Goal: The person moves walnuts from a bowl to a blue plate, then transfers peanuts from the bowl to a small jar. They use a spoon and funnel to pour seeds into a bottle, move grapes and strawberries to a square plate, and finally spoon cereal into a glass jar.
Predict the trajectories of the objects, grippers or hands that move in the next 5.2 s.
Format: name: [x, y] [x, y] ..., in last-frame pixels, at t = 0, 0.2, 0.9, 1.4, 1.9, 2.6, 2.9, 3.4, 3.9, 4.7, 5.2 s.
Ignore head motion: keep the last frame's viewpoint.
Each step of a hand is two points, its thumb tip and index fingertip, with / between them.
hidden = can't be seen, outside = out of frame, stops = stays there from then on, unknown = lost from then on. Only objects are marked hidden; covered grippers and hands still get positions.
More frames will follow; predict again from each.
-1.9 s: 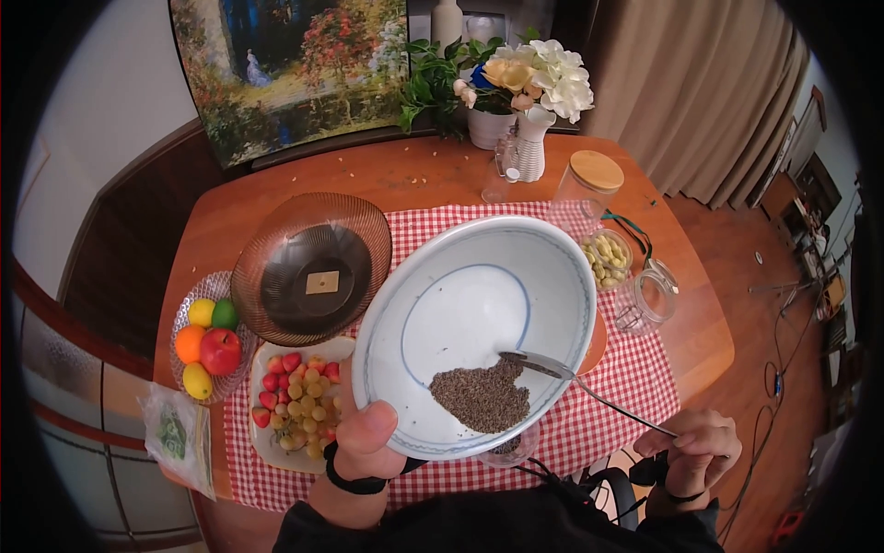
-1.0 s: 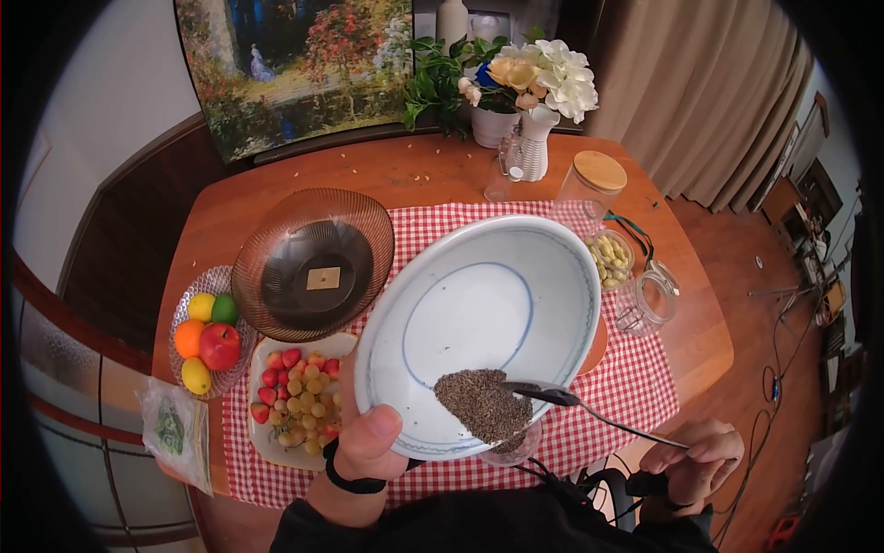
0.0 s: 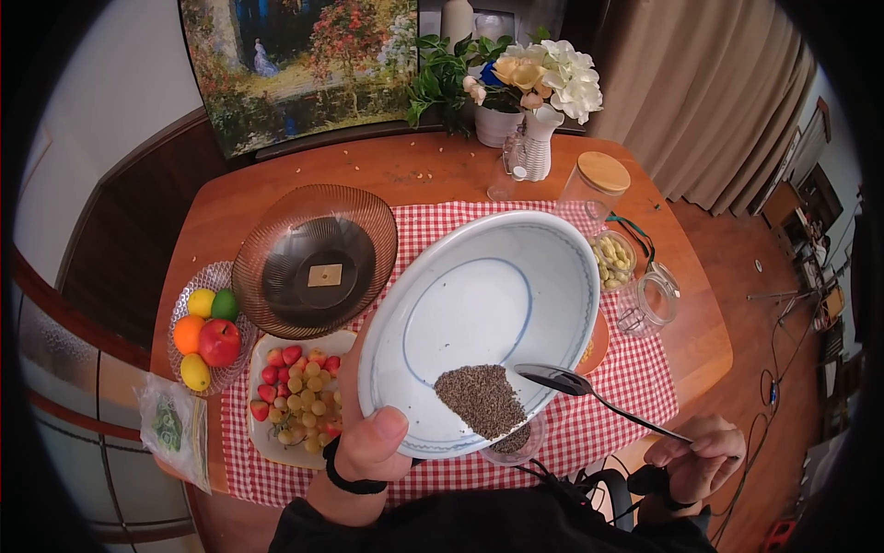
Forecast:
white ceramic bowl with blue rings: [478, 333] [479, 334] [480, 337] [486, 347] [487, 348] [495, 352] [496, 354] [495, 356] [496, 360] [500, 369] [507, 373]
metal spoon: [605, 404] [594, 423] [600, 428] [601, 404] [599, 401] [596, 408] [598, 399] [593, 424] [597, 408] [609, 416] [611, 426]
left hand: [402, 425]/[417, 290] [402, 424]/[415, 293] [416, 430]/[410, 296] [410, 439]/[423, 313] [415, 440]/[421, 312] [423, 449]/[422, 320] [423, 452]/[417, 320] [420, 459]/[413, 323] [416, 466]/[411, 326] [424, 483]/[415, 329] [441, 497]/[419, 336]

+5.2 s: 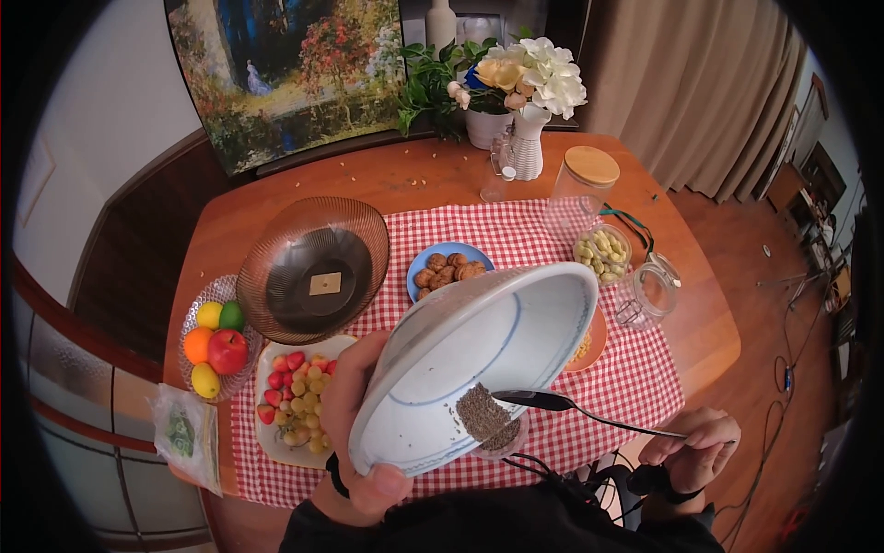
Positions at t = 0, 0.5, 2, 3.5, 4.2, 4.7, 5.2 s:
white ceramic bowl with blue rings: [470, 364] [474, 363] [471, 371] [481, 368] [485, 362] [477, 358] [442, 345]
metal spoon: [594, 419] [574, 437] [587, 409] [584, 443] [566, 441] [615, 408] [605, 424]
left hand: [398, 477]/[393, 333] [398, 479]/[393, 331] [406, 497]/[383, 338] [426, 492]/[394, 334] [436, 488]/[400, 332] [435, 497]/[393, 334] [367, 476]/[361, 323]
right hand: [708, 453]/[691, 439] [697, 472]/[680, 453] [702, 445]/[681, 432] [709, 461]/[680, 456] [669, 482]/[661, 479] [718, 452]/[698, 450] [724, 447]/[698, 442]

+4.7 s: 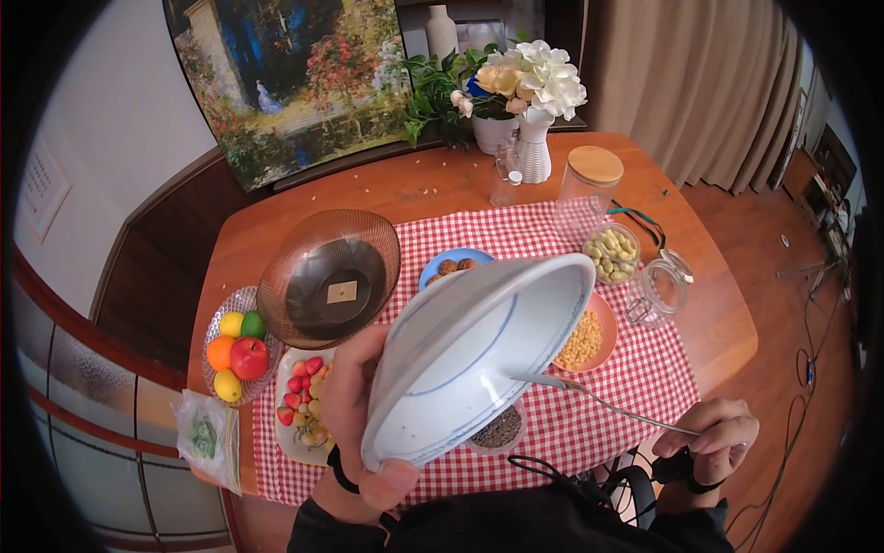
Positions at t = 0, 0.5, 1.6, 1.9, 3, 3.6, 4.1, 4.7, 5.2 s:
white ceramic bowl with blue rings: [474, 357] [441, 345] [517, 358] [539, 382] [713, 327] stops
metal spoon: [608, 405] [598, 421] [595, 361] [644, 400] [724, 348] [721, 344] [734, 353] [646, 399] [605, 431]
clear plastic funnel: [497, 427] [497, 427] hidden hidden [482, 423] [485, 425] [479, 422] stops
left hand: [414, 479]/[388, 333] [352, 455]/[361, 324] [400, 376]/[465, 318] [473, 403]/[511, 331] [506, 470]/[455, 368] [515, 462]/[479, 385] [509, 456]/[479, 369] [517, 451]/[485, 368] [519, 443]/[475, 357]
right hand: [714, 452]/[695, 449] [721, 446]/[695, 441] [694, 359]/[682, 321] [677, 377]/[675, 307] [738, 344]/[738, 335] [735, 341]/[739, 332] [758, 347]/[747, 356] [706, 428]/[674, 438] [660, 453]/[625, 464]

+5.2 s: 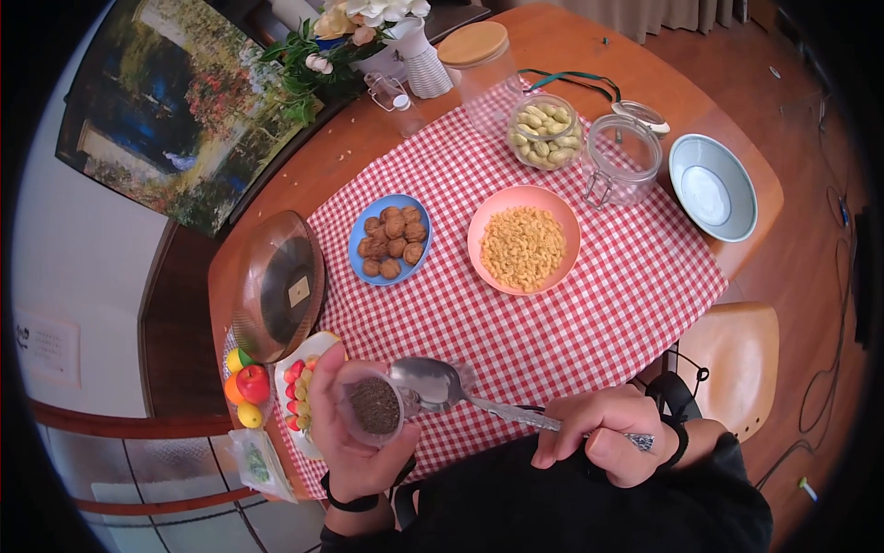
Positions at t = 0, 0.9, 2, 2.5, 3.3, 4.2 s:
metal spoon: [508, 411] [513, 411] [544, 230] [547, 199] [551, 215] hidden
clear plastic funnel: [370, 405] [358, 411] [355, 420] [343, 418] [344, 419] [353, 417]
left hand: [417, 427]/[332, 345] [407, 429]/[310, 351] [403, 440]/[304, 358] [394, 439]/[292, 356] [394, 439]/[291, 353] [404, 436]/[296, 353]
right hand: [601, 443]/[561, 449] [597, 452]/[561, 456] [612, 190]/[578, 216] [609, 143]/[585, 173] [602, 158]/[580, 192] unknown

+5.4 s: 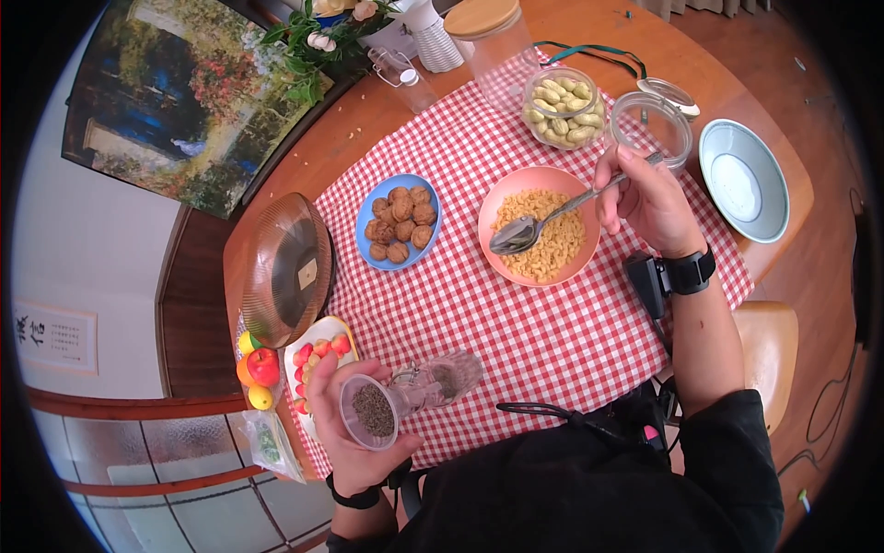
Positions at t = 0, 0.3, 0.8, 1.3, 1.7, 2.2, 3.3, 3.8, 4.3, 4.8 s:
metal spoon: [572, 205] [569, 205] [568, 206] [566, 205] [559, 211] [552, 219] [553, 225] [550, 227] [548, 231] [544, 224]
clear plastic funnel: [370, 411] [371, 412] [371, 412] [369, 413] [375, 411] [378, 407] [354, 403] [240, 265] [241, 113] [302, 77]
small glass swing-top bottle: [441, 380] [441, 380] [441, 380] [440, 381] [445, 379] [447, 386] [433, 383] [339, 291] [305, 155] [353, 112]
left hand: [424, 440]/[330, 354] [430, 438]/[358, 356] [433, 432]/[390, 366] [434, 434]/[395, 378] [435, 425]/[395, 375] [427, 428]/[378, 377] [403, 414]/[370, 369] [292, 288]/[275, 253] [273, 120]/[266, 112] [329, 83]/[323, 79]
right hand: [623, 146]/[602, 183] [623, 147]/[602, 182] [622, 147]/[600, 181] [620, 148]/[601, 181] [620, 149]/[600, 181] [613, 149]/[593, 179] [616, 154]/[596, 183] [608, 158]/[593, 193] [600, 172]/[585, 204] [598, 170]/[583, 206]

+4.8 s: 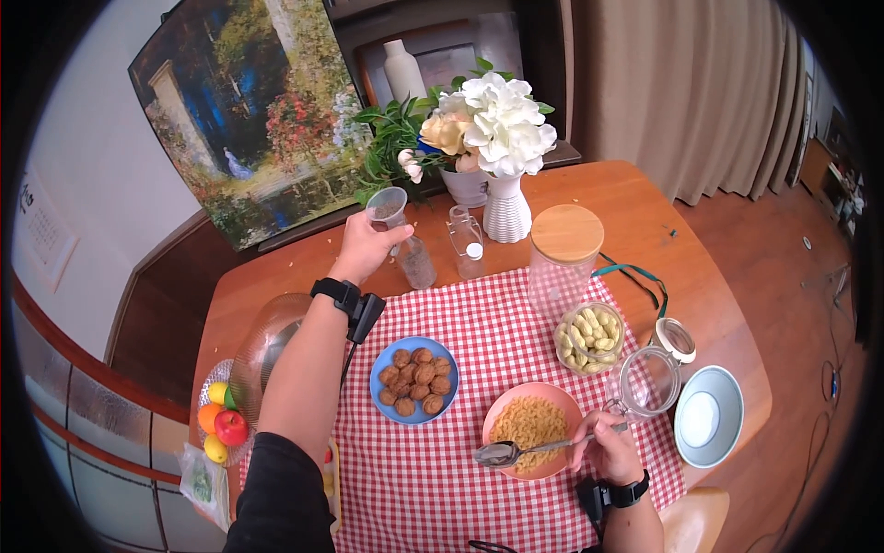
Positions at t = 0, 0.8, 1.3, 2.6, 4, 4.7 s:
metal spoon: [544, 447] [541, 444] [538, 450] [419, 254] [380, 251] [388, 251]
left hand: [410, 229]/[404, 218] [419, 230]/[413, 214] [314, 430]/[300, 382] [278, 529]/[270, 523] [270, 522]/[264, 514] [269, 520]/[264, 513]
right hand: [600, 422]/[577, 439] [598, 421]/[574, 438] [602, 423]/[579, 436] [431, 263]/[425, 271] [423, 233]/[407, 253] [434, 231]/[418, 251]

